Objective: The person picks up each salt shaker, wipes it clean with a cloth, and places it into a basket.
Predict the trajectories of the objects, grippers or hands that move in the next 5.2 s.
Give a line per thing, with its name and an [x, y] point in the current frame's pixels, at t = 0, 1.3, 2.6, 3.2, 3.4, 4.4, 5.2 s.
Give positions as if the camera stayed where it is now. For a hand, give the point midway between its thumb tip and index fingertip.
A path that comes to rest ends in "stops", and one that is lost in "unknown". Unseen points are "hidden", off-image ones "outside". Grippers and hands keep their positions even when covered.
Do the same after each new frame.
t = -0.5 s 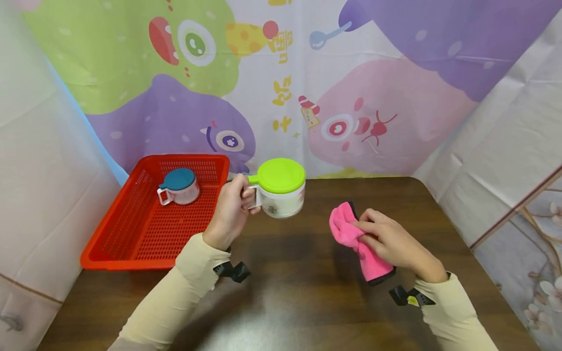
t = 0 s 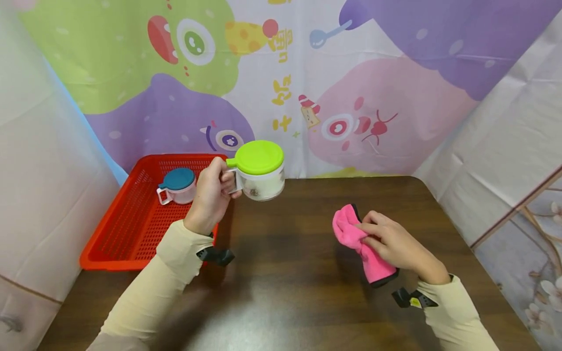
green-lidded salt shaker: [259, 171] [199, 161] [184, 179] [186, 181] [186, 182] [191, 195] [192, 197]
pink cloth with black trim: [363, 246] [363, 250] [371, 244] [380, 245] stops
left hand: [225, 174] [171, 167] [161, 181] [163, 182] [165, 183] [169, 189] [171, 192]
right hand: [352, 232] [352, 237] [359, 230] [366, 227] [367, 227] [368, 230] [366, 234]

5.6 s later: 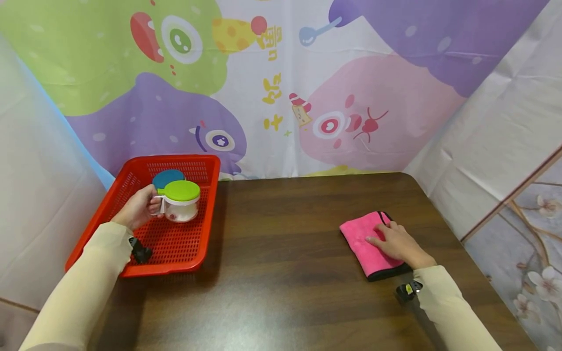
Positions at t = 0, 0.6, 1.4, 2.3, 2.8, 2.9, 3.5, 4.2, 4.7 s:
right hand: [364, 231] [365, 232] [366, 233] [382, 232] stops

